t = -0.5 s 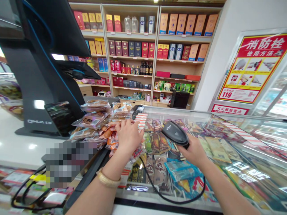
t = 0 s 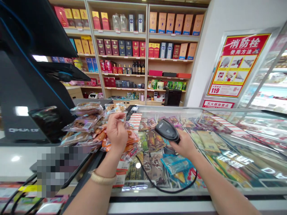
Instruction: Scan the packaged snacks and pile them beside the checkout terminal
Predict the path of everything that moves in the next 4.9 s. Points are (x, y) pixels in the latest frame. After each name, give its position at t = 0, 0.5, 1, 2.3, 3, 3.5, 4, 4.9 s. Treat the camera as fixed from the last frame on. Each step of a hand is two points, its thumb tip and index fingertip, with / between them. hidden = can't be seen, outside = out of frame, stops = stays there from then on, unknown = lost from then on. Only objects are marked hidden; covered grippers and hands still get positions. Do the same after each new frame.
black barcode scanner: (167, 130) (160, 118) (166, 122) (156, 129) (175, 117) (174, 117) (173, 118) (168, 121)
orange sausage snack packet: hidden hidden (128, 135) (133, 121) (161, 146) (168, 139) stops
orange sausage snack packet: hidden hidden hidden hidden (127, 141) (131, 139) (134, 135) (139, 126)
left hand: (119, 121)/(124, 116) (133, 125)/(134, 121) (125, 137)/(132, 131) (134, 121)/(133, 116) (159, 149)/(164, 148) (132, 142)/(133, 131) unknown
right hand: (170, 139)/(168, 136) (164, 129)/(164, 125) (168, 131)/(168, 129) (159, 140)/(156, 133) (174, 125)/(175, 126) (173, 125)/(175, 126) (172, 127)/(173, 127) (167, 130)/(167, 129)

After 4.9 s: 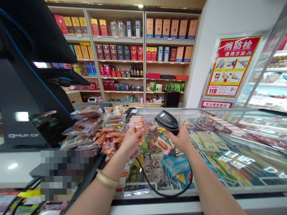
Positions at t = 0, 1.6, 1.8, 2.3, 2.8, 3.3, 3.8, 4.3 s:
black barcode scanner: (167, 122) (173, 118) (173, 118) (171, 119) (168, 121) (158, 130) (166, 122) (171, 119)
orange sausage snack packet: (139, 127) hidden (163, 146) stops
orange sausage snack packet: hidden (134, 142) (135, 141) (136, 139) (140, 126) (137, 126) (142, 127) (163, 149)
right hand: (166, 130)/(167, 130) (171, 125)/(171, 128) (171, 125)/(171, 128) (169, 127)/(170, 129) (167, 130)/(166, 129) (161, 141)/(161, 140) (167, 131)/(167, 131) (170, 128)/(171, 129)

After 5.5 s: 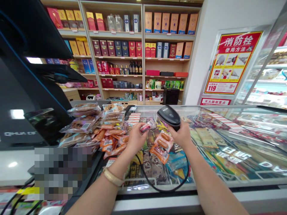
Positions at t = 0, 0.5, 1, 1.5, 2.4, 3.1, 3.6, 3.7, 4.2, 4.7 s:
black barcode scanner: (169, 116) (166, 120) (157, 128) (157, 127) (170, 116) (169, 116) (168, 117) (167, 118) (158, 126) (156, 129)
red and white snack packet: (148, 126) (139, 122) (134, 123) (135, 123) (161, 143) stops
orange sausage snack packet: hidden hidden hidden hidden hidden (130, 137) (137, 123) stops
left hand: (147, 131)/(147, 127) (139, 119)/(133, 119) (133, 117)/(128, 119) (135, 118)/(131, 120) (140, 136)/(142, 131) (137, 135)/(137, 132) (136, 120)/(132, 116) (133, 119)/(131, 117) stops
right hand: (168, 125)/(169, 125) (166, 129)/(166, 128) (162, 137)/(159, 135) (162, 136)/(159, 133) (170, 125)/(171, 125) (169, 125)/(170, 125) (168, 126)/(169, 126) (167, 127)/(169, 126) (161, 136)/(159, 132) (160, 138)/(158, 135)

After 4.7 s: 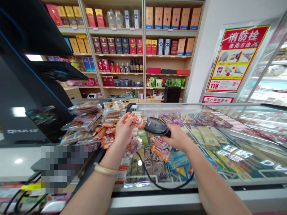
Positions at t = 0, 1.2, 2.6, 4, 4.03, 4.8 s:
black barcode scanner: (157, 127) (167, 116) (165, 117) (163, 120) (165, 118) (167, 115)
orange sausage snack packet: (136, 121) (164, 138) (161, 142) stops
red and white snack packet: hidden (134, 142) (138, 135) (141, 121) (144, 124) (170, 140)
left hand: (134, 117)/(130, 114) (162, 142)/(161, 130) (138, 137)/(140, 136) (139, 122)/(135, 115) (141, 123)/(137, 116) (143, 143)/(142, 134)
right hand: (161, 136)/(159, 133) (169, 125)/(169, 124) (167, 127)/(167, 125) (165, 129)/(164, 127) (166, 127)/(165, 126) (169, 124)/(169, 124)

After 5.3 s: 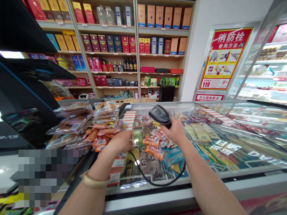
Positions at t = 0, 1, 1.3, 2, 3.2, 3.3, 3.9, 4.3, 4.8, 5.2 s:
black barcode scanner: (160, 116) (151, 126) (152, 125) (163, 113) (157, 119) (155, 121) (150, 127) (160, 117) stops
red and white snack packet: (133, 142) (127, 123) (128, 122) (156, 137) (156, 137) (156, 137) hidden hidden hidden hidden
red and white snack packet: hidden (126, 144) (126, 144) (126, 144) (127, 122) (128, 122) (128, 123) (146, 130) (153, 138) (152, 137)
left hand: (130, 148)/(132, 141) (130, 117)/(126, 119) (130, 117)/(126, 119) (151, 137)/(152, 133) (129, 118)/(122, 121) (128, 117)/(122, 120) (129, 117)/(123, 120) (144, 126)/(138, 128) (148, 137)/(148, 133) (125, 133)/(126, 126)
right hand: (162, 124)/(162, 123) (156, 135)/(154, 132) (156, 133)/(154, 130) (164, 122)/(165, 122) (160, 128)/(159, 125) (159, 131)/(157, 127) (156, 136)/(154, 133) (162, 125)/(161, 123) stops

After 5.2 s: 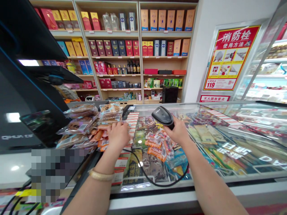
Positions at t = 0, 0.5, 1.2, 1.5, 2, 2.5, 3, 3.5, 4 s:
black barcode scanner: (163, 117) (162, 117) (159, 119) (154, 125) (154, 124) (167, 114) (165, 114) (164, 115) (160, 119)
orange sausage snack packet: hidden (119, 128) (132, 122) (136, 121) (136, 122) (159, 133) (156, 134) stops
orange sausage snack packet: hidden hidden hidden hidden hidden hidden hidden (124, 135) (126, 120)
left hand: (128, 134)/(129, 127) (121, 132)/(124, 129) (132, 120)/(128, 116) (138, 123)/(134, 117) (140, 124)/(137, 118) (155, 137)/(162, 136) (132, 136)/(137, 127) (129, 139)/(130, 138) (128, 120)/(125, 115)
right hand: (165, 126)/(165, 124) (165, 126)/(165, 124) (162, 129)/(160, 126) (158, 135)/(155, 131) (158, 134)/(155, 130) (167, 122)/(169, 123) (166, 123)/(168, 124) (165, 124)/(167, 124) (162, 128)/(161, 126)

